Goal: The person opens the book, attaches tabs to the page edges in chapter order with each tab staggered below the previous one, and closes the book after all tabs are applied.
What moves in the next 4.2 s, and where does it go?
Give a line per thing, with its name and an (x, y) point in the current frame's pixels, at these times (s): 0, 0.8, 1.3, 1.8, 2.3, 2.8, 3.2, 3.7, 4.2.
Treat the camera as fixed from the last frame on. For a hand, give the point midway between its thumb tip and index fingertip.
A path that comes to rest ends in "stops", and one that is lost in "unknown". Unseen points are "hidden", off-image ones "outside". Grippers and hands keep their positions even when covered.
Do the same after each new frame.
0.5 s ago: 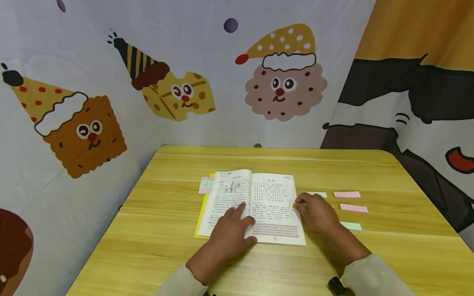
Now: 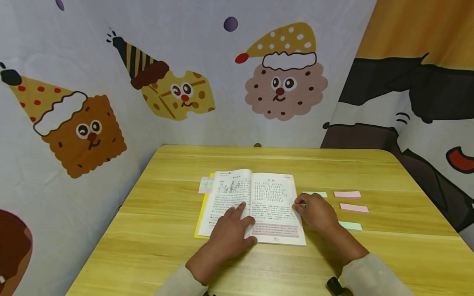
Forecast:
yellow-covered book: (251, 207) (251, 207) (251, 207) (251, 207) (246, 207) (245, 205) (262, 205) (266, 201) (267, 205)
left hand: (256, 232) (256, 233) (256, 232) (254, 236) (238, 233) (229, 225) (243, 227) (263, 234) (271, 246)
right hand: (297, 208) (293, 212) (295, 238) (298, 255) (291, 255) (287, 254) stops

